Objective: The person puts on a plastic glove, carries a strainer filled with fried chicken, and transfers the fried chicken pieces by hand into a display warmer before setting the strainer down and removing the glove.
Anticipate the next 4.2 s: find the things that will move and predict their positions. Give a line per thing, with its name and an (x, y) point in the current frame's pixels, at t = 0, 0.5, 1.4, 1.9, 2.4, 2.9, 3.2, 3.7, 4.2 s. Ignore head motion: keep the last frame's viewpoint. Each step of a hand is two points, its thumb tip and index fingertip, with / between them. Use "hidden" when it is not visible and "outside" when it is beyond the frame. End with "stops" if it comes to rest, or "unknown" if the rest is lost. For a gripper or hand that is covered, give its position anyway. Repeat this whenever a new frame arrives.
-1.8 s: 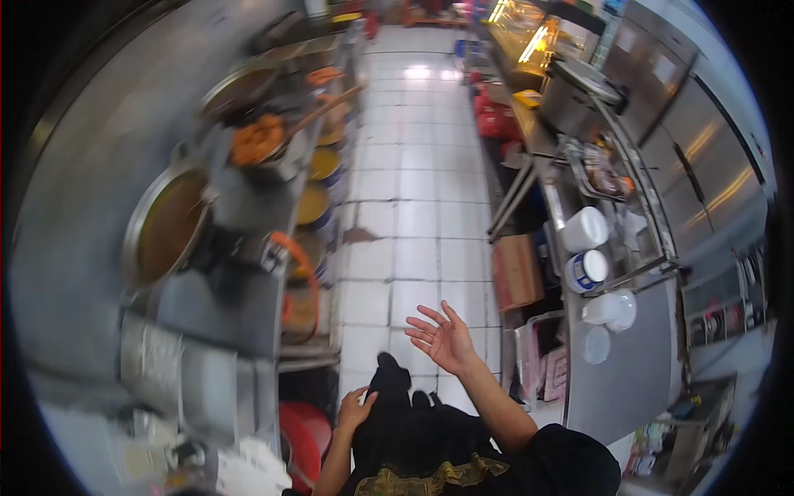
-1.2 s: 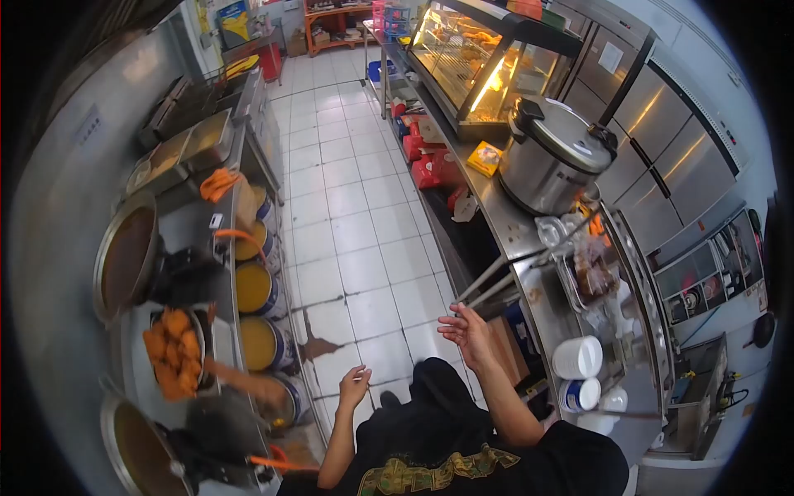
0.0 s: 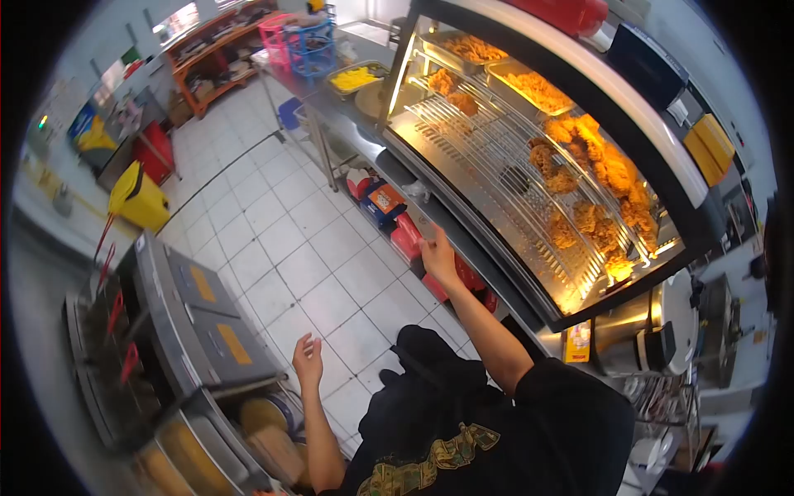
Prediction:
left hand: (318, 340)/(310, 334) (335, 201)/(335, 195) (333, 103)/(348, 91) (347, 119)/(347, 109) (409, 163)/(406, 152) (420, 174)/(421, 169) (410, 181)/(407, 174) (399, 114)/(398, 105) (419, 79)/(412, 67)
right hand: (421, 241)/(433, 222) (408, 195)/(406, 200) (363, 105)/(354, 101) (368, 110)/(383, 107) (482, 194)/(477, 139) (445, 162)/(449, 165) (476, 186)/(471, 151) (454, 107)/(466, 107) (429, 80)/(408, 48)

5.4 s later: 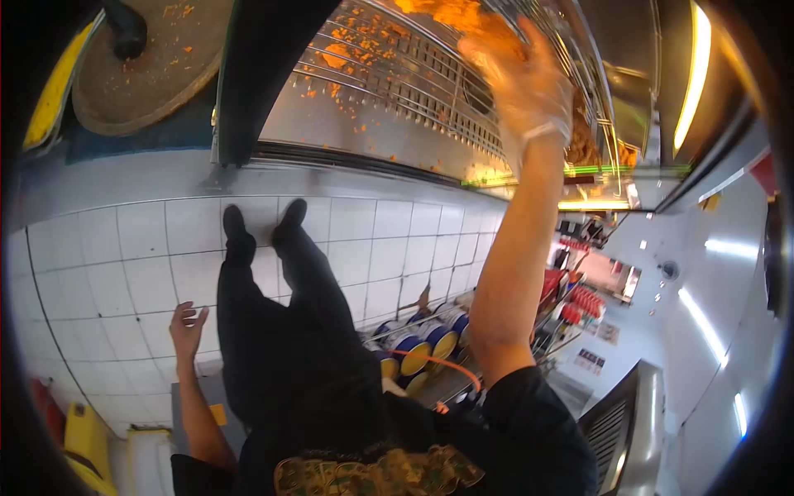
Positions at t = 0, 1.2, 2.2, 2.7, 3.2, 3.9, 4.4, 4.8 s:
round fried chicken piece: (494, 35) outside outside hidden hidden hidden hidden hidden
craggy fried chicken piece: (437, 10) (437, 10) hidden hidden outside hidden hidden hidden
left hand: (205, 311)/(190, 303) (209, 304)/(201, 305) (201, 312)/(199, 313) (198, 318)/(197, 319) (192, 310)/(193, 312) (214, 285)/(207, 282) (465, 369)/(484, 355) (469, 401)/(477, 405)
right hand: (470, 42)/(517, 32) outside outside outside outside (405, 17)/(434, 17) (511, 324)/(487, 292) (512, 383)/(505, 369)

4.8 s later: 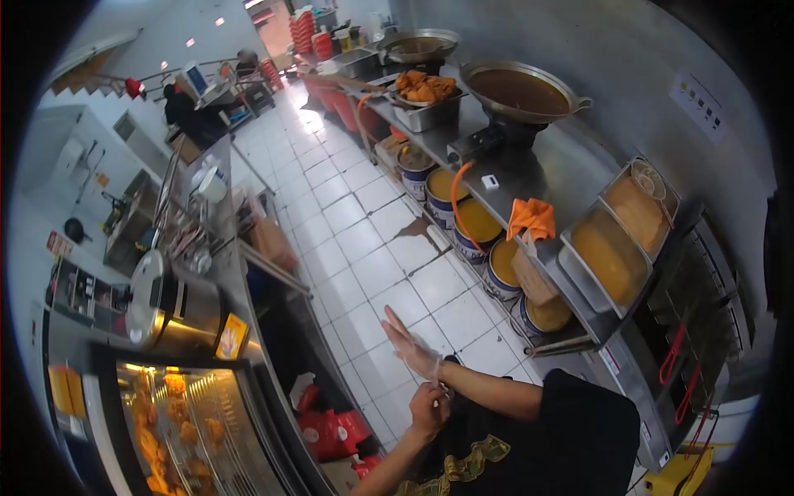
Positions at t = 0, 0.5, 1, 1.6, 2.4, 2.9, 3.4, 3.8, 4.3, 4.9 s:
wire strainer with wooden handle: (422, 94) (422, 94) (420, 93) (414, 88) (375, 71) (403, 31) (393, 33) (377, 38) (344, 50) (308, 52)
oblong fried chicken piece: hidden hidden (404, 62) (396, 55) (355, 42) (387, 14) (373, 4) (352, 3) (320, 2) outside
ragged fried chicken piece: hidden hidden (393, 69) (389, 65) (343, 55) (381, 14) (371, 10) (351, 13) (306, 32) (263, 35)
plump fried chicken piece: hidden hidden hidden (411, 59) (386, 63) (409, 38) (388, 31) (370, 25) (348, 19) (308, 10)
rounded fried chicken piece: hidden hidden (416, 82) (415, 79) (387, 75) (420, 60) (412, 51) (400, 49) (376, 61) (346, 55)
tapered fried chicken piece: hidden hidden (427, 63) (420, 59) (387, 34) (408, 35) (387, 33) (370, 33) (350, 33) (322, 29)
long flat fried chicken piece: hidden hidden hidden hidden (370, 56) (389, 32) (366, 27) (347, 24) (323, 21) (285, 16)
small jagged fried chicken piece: hidden hidden hidden (416, 65) (405, 77) (427, 43) (415, 24) (399, 12) (369, 20) (326, 8)
left hand: (445, 391)/(443, 392) (393, 169)/(385, 169) (350, 76)/(350, 77) (344, 77)/(347, 83) (266, 104)/(273, 113) outside outside outside outside/(309, 7) (220, 2)/(225, 17)
right hand: (392, 331)/(388, 311) (510, 181)/(485, 182) (454, 97)/(447, 113) (437, 90)/(433, 106) (418, 90)/(421, 72) (429, 25)/(418, 15) (374, 26)/(359, 17) (354, 24)/(337, 13) (327, 9)/(315, 19) (257, 46)/(257, 38)

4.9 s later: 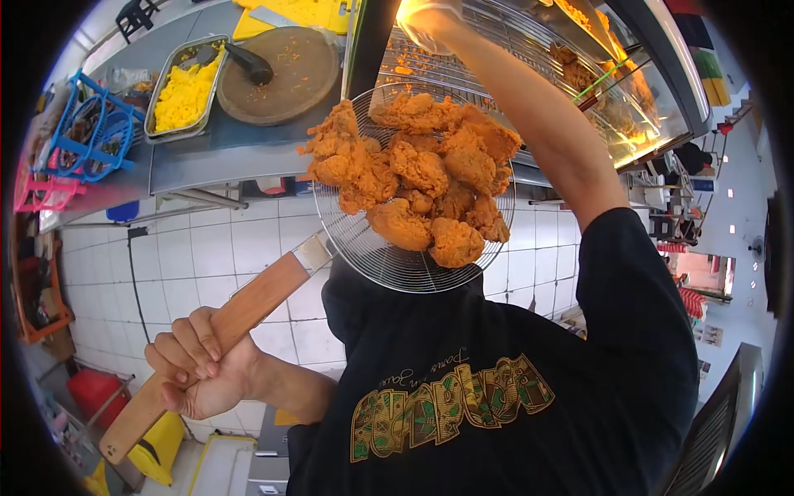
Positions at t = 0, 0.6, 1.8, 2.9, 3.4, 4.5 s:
wire strainer with wooden handle: (413, 192) (426, 164) (381, 194) (377, 167) (365, 164) (348, 183)
oblong fried chicken piece: (439, 26) outside stops
ragged fried chicken piece: (331, 145) (363, 109) (393, 44) hidden hidden hidden
plump fried chicken piece: (469, 161) hidden (430, 177) (430, 147) (423, 137) (436, 51)
rounded fried chicken piece: (455, 243) (454, 231) (403, 257) (406, 237) (399, 232) (374, 248)
tapered fried chicken piece: (493, 136) hidden (456, 153) (454, 126) hidden (414, 137)
long flat fried chicken piece: (418, 114) hidden (391, 123) (384, 97) (377, 93) (350, 113)
small jagged fried chicken piece: (489, 219) (491, 196) (445, 233) (445, 204) (432, 204) (416, 212)
left hand: (160, 389)/(183, 382) (133, 303)/(158, 303) (121, 360)/(141, 358) (112, 319)/(131, 322) (104, 316)/(126, 319) (107, 359)/(127, 361)
right hand: (386, 28)/outside (419, 133)/(394, 45) (373, 59)/(388, 30) (470, 173)/(472, 117) (419, 164)/(436, 113) (419, 72)/(441, 48)

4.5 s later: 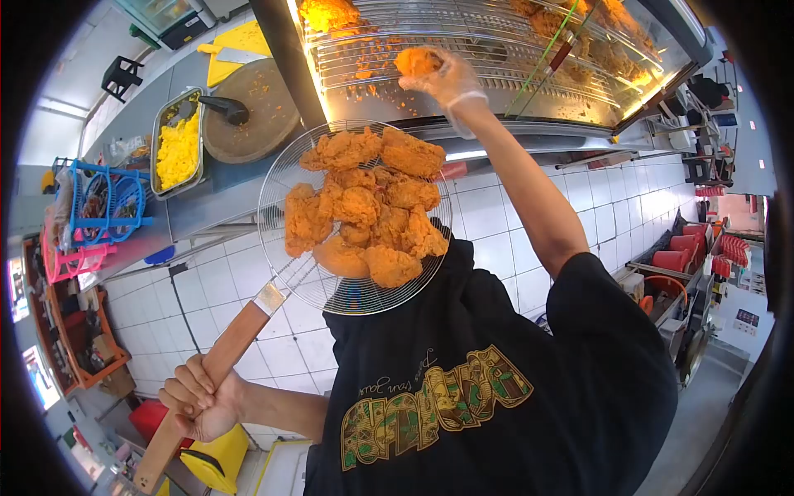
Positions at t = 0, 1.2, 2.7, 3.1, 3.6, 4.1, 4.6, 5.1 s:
wire strainer with wooden handle: (356, 218) (354, 216) (338, 206) (342, 202) (349, 209) (353, 213) (365, 197) (359, 197)
plump fried chicken piece: (417, 62) (345, 58) stops
rounded fried chicken piece: (392, 265) (387, 259) (385, 241) (397, 131) (394, 21) (377, 8) outside outside
tapered fried chicken piece: (412, 154) (410, 156) (383, 136) (393, 140) (404, 145) (414, 152) (417, 130) (424, 114)
long flat fried chicken piece: (344, 150) (347, 151) (317, 136) (328, 134) (338, 141) (348, 144) (364, 122) (350, 123)
small jagged fried chicken piece: (424, 236) (417, 234) hidden (414, 218) (418, 227) (420, 236) (438, 234) (430, 226)
left hand: (173, 417)/(189, 412) (167, 396)/(183, 392) (166, 380)/(184, 379) (164, 382)/(182, 379) (164, 378)/(181, 377) stops
right hand: (404, 87)/(422, 56) (358, 92)/(364, 48) (388, 260)/(371, 203) (445, 75)/(381, 98) (377, 31)/(389, 16) (352, 28)/(355, 10) (465, 162)/(465, 116) (464, 120)/(457, 109)

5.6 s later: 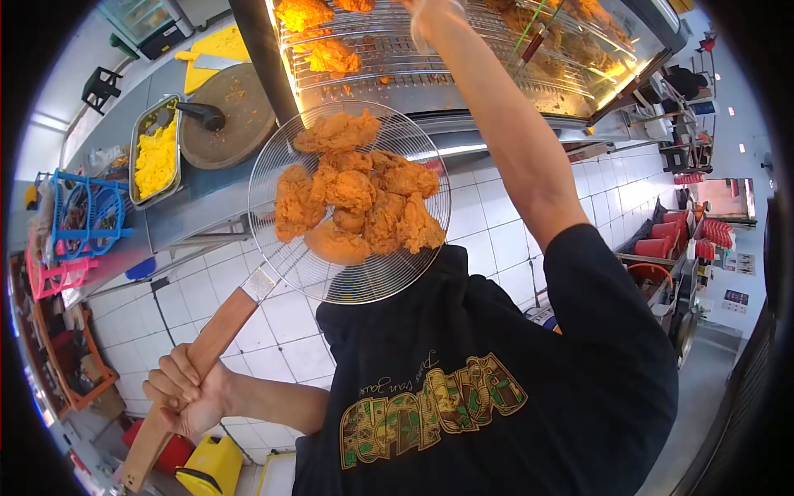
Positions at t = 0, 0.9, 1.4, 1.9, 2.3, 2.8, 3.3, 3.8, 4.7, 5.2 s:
wire strainer with wooden handle: (350, 203) (357, 199) (356, 210) (345, 216) (337, 222) (338, 212) (344, 197) (336, 188) (331, 192) (331, 198)
tapered fried chicken piece: (408, 62) outside outside outside hidden hidden hidden hidden hidden hidden
long flat fried chicken piece: (337, 133) (357, 126) (344, 142) (393, 73) (391, 46) hidden hidden hidden hidden hidden
small jagged fried chicken piece: (421, 226) (428, 241) (426, 247) (415, 243) (406, 242) (405, 230) (416, 224) (407, 206) (414, 45) hidden
left hand: (162, 411)/(175, 408) (143, 401)/(157, 396) (150, 407)/(165, 400) (162, 421)/(177, 416) (171, 431)/(184, 424) (164, 421)/(174, 417) (153, 404)/(168, 401) (156, 410)/(169, 405) (166, 423)/(181, 418) (164, 423)/(178, 421)
right hand: outside (403, 138)/(378, 84) (389, 154)/(338, 128) (434, 63)/(385, 69) (390, 51)/(396, 35) (335, 42)/(340, 24) (422, 128)/(417, 83) (409, 232)/(408, 172) (408, 55)/(414, 34) (376, 31)/(381, 19)

